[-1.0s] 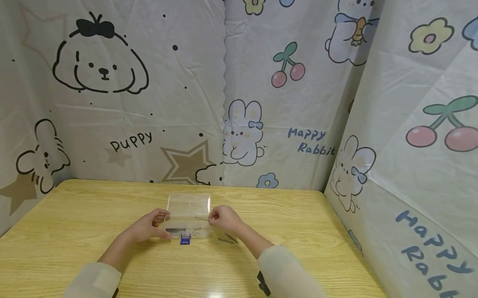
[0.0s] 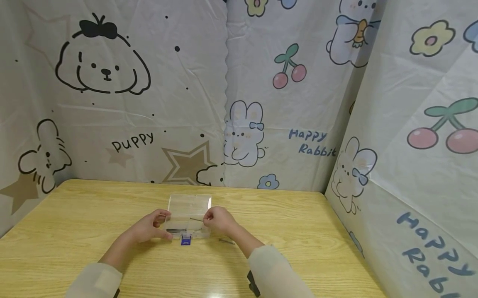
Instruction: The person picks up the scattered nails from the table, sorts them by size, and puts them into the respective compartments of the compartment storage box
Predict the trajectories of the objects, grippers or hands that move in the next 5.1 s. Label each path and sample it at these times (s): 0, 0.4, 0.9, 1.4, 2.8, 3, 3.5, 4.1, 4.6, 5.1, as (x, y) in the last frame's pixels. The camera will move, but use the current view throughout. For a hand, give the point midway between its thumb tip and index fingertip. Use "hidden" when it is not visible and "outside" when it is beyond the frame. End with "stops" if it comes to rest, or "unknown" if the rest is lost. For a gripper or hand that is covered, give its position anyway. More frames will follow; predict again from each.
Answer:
thin metal nail: hidden hidden hidden hidden (236, 234) (237, 233) (236, 224) (222, 220) (211, 218) (204, 218)
right hand: (206, 221) (206, 220) (212, 218) (228, 222) (243, 229) (244, 229) (242, 224) (229, 219) (219, 218) (211, 218)

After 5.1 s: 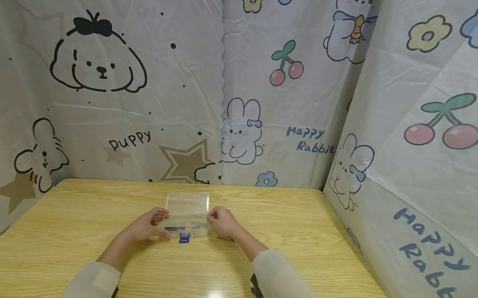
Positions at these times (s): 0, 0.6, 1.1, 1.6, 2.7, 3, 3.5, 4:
thin metal nail: (229, 236) (229, 236) (229, 236) (229, 236) (229, 236) (230, 236) (230, 230) (225, 222)
right hand: (209, 216) (207, 217) (208, 217) (223, 221) (236, 238) (237, 237) (237, 230) (232, 223)

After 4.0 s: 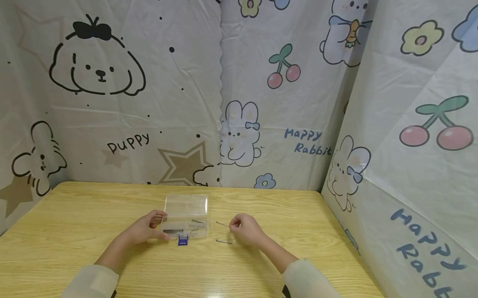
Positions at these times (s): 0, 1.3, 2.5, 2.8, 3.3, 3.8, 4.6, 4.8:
thin metal nail: (223, 224) (207, 217) (195, 220) stops
right hand: (231, 225) (216, 219) (204, 221) (204, 221) (206, 220) (213, 222) (227, 233) (228, 237)

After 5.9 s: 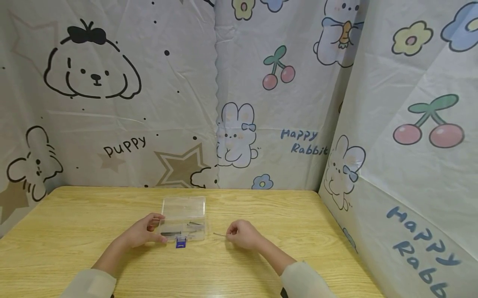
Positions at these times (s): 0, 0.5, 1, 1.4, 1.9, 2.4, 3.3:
thin metal nail: (220, 235) (215, 229) (206, 224) (200, 222) (195, 220) stops
right hand: (228, 234) (222, 228) (213, 224) (207, 223) (203, 221) (200, 221) (199, 222)

